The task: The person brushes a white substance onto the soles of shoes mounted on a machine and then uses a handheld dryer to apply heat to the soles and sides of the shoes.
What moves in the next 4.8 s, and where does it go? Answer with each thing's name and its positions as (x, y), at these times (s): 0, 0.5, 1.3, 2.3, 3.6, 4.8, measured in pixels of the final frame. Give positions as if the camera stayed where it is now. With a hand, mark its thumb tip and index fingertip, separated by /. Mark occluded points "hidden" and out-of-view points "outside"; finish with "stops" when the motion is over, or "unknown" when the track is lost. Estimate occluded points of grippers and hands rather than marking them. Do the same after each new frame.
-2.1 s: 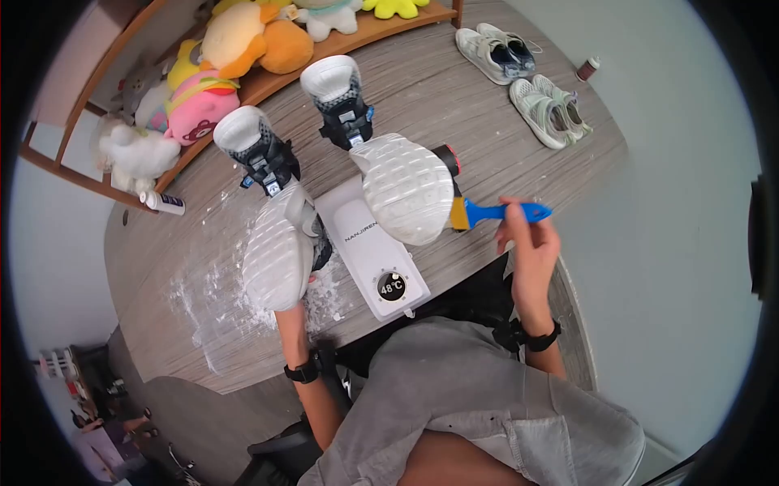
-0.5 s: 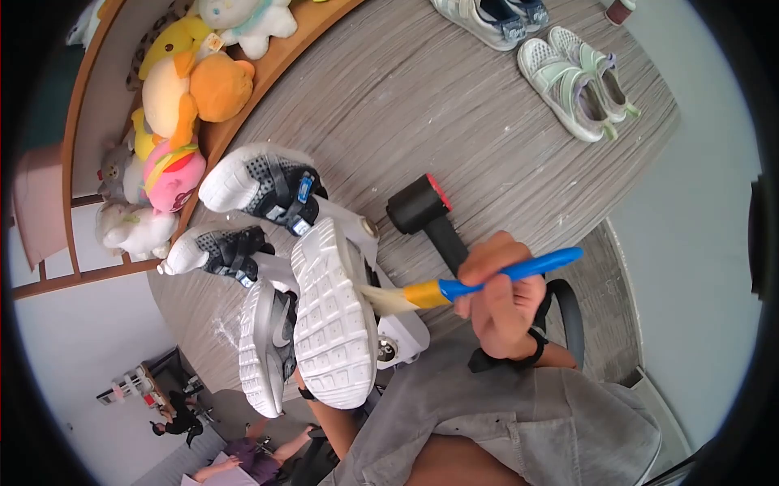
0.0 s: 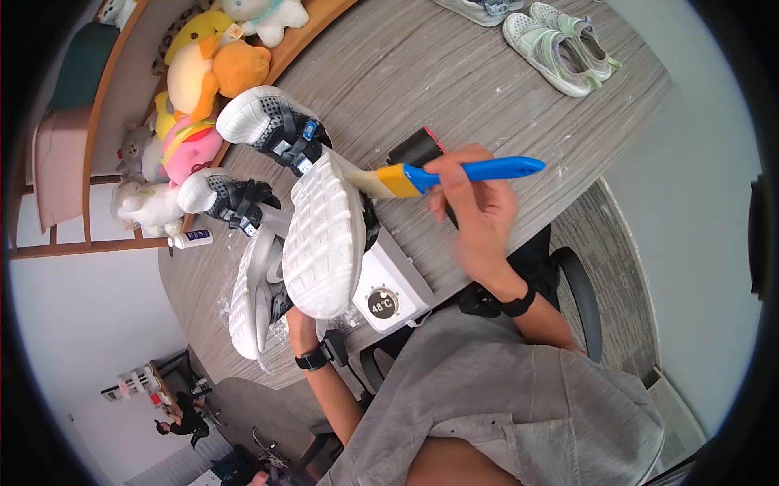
blue-handled paintbrush with yellow ferrule: (432, 177) (443, 211) (428, 293) (405, 349) (310, 350) (309, 343)
left hand: (295, 271)/(313, 279) (302, 263)/(318, 276) (301, 269)/(315, 264) (248, 264)/(259, 250) (240, 245)/(246, 232) (241, 244)/(246, 232)
right hand: (444, 171)/(433, 165) (449, 213)/(446, 204) (412, 299)/(433, 286) (398, 361)/(430, 357) (316, 345)/(302, 361) (309, 328)/(302, 350)

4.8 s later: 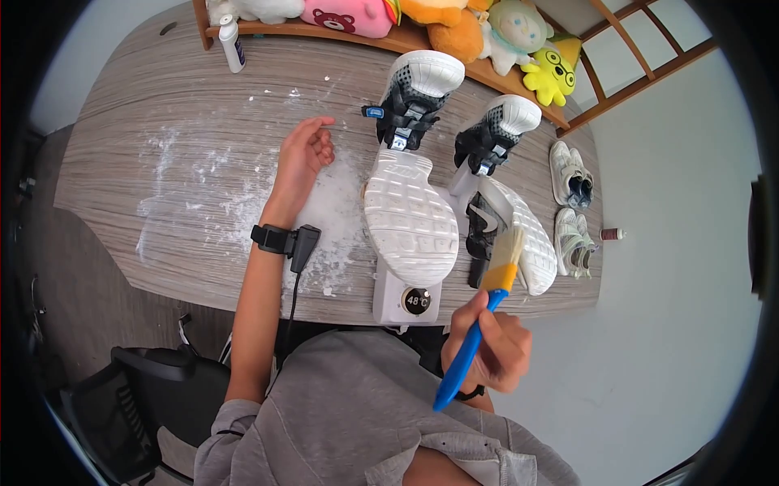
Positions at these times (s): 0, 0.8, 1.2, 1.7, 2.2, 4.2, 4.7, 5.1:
blue-handled paintbrush with yellow ferrule: (488, 305) (452, 297) (460, 318) (492, 328) (517, 356) (559, 298) (546, 281) (530, 347)
left hand: (317, 122)/(333, 120) (319, 122)/(334, 121) (318, 121)/(334, 122) (320, 121)/(333, 122) (344, 134)/(350, 128) unknown
right hand: (470, 291)/(483, 308) (441, 299)/(453, 308) (456, 318)/(468, 322) (484, 333)/(502, 333) (498, 358)/(522, 367) (549, 302)/(564, 296) (535, 286)/(549, 280) (515, 353)/(534, 351)

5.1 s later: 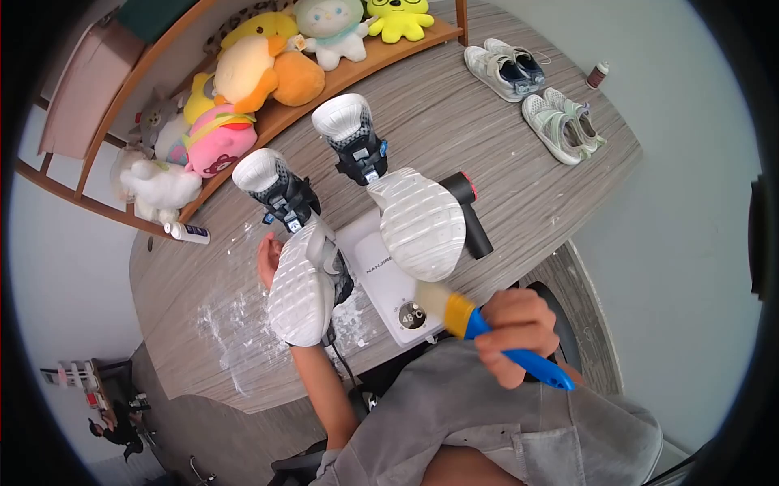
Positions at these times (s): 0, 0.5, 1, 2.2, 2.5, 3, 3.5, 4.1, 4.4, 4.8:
blue-handled paintbrush with yellow ferrule: (483, 328) (380, 285) (363, 266) (389, 310) (418, 327) (382, 269) (396, 318) (398, 301) (395, 314) (397, 354)
left hand: (289, 248)/(274, 233) (285, 253)/(269, 233) (265, 247)/(272, 240) (283, 251)/(272, 234) (283, 250)/(272, 233) (285, 251)/(272, 233) (286, 249)/(274, 230) (283, 247)/(272, 233) (267, 243)/(276, 235) (263, 244)/(273, 235)
right hand: (473, 341)/(481, 335) (390, 309)/(380, 289) (382, 299)/(366, 265) (413, 335)/(391, 315) (444, 335)/(418, 327) (398, 294)/(383, 265) (418, 342)/(399, 320) (405, 313)/(398, 293) (398, 333)/(393, 309) (405, 377)/(397, 351)

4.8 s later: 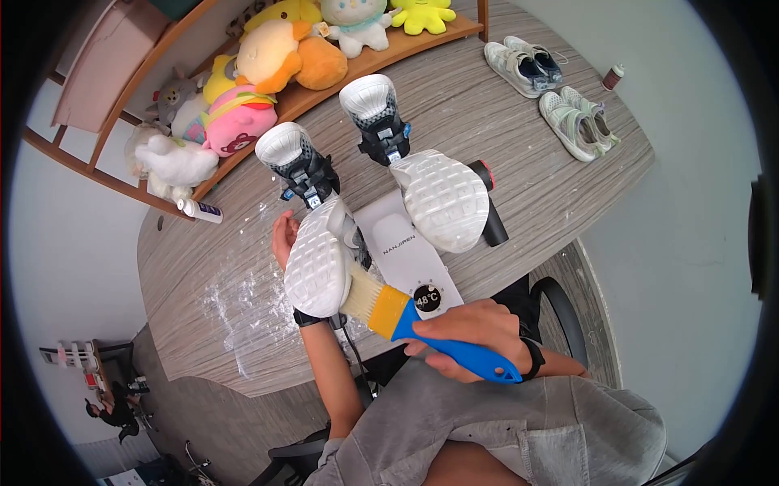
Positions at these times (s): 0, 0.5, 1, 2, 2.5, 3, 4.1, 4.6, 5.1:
blue-handled paintbrush with yellow ferrule: (417, 327) (414, 294) (405, 338) (377, 357) (369, 343) (366, 388) (312, 337) (333, 399) (317, 356)
right hand: (424, 352)/(420, 322) (413, 310)/(417, 287) (407, 373)/(403, 338) (379, 377)/(371, 367) (376, 352)/(366, 349) (368, 399)/(361, 394) (313, 341)/(318, 343) (331, 390)/(334, 407) (322, 355)/(319, 368)

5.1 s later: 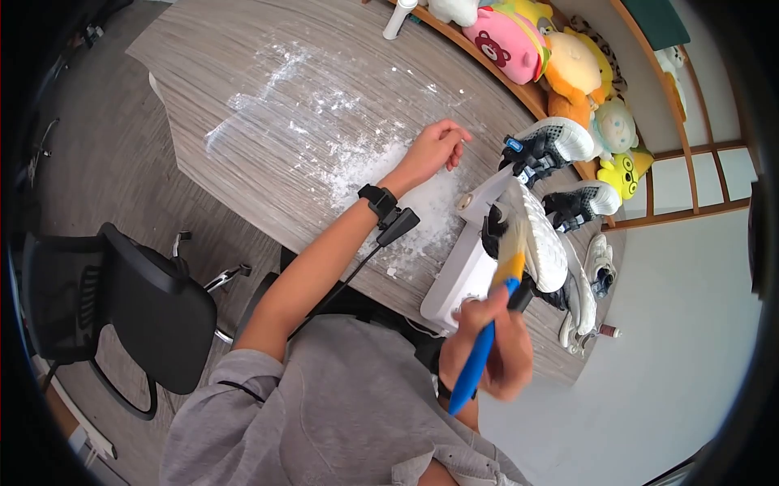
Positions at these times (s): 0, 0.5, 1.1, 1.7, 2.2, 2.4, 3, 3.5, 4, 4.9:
blue-handled paintbrush with yellow ferrule: (500, 301) (460, 249) (455, 220) (455, 204) (559, 384) (624, 418) (655, 281) (613, 167) (593, 164) (658, 148)
right hand: (482, 298)/(504, 317) (447, 245)/(458, 256) (447, 221)/(452, 213) (437, 200)/(446, 194) (544, 391)/(558, 401) (626, 434)/(624, 426) (672, 303)/(668, 289) (634, 172)/(611, 171) (612, 160)/(594, 172) (678, 157)/(657, 152)

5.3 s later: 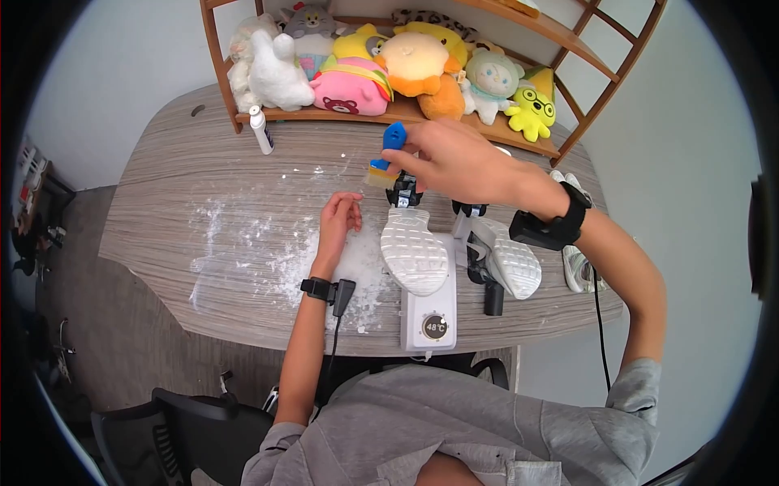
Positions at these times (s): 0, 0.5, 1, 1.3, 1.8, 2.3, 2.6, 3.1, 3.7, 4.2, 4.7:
blue-handled paintbrush with yellow ferrule: (386, 159) (374, 95) (338, 158) (330, 154) (396, 104) (446, 182) (469, 142) (478, 187) (481, 165) (581, 193) (539, 270)
right hand: (394, 156)/(416, 162) (374, 98)/(411, 100) (330, 162)/(353, 164) (333, 160)/(354, 155) (382, 88)/(416, 88) (461, 184)/(456, 180) (489, 143)/(478, 136) (489, 193)/(481, 187) (494, 185)/(481, 174) (591, 222)/(587, 205) (538, 286)/(545, 273)

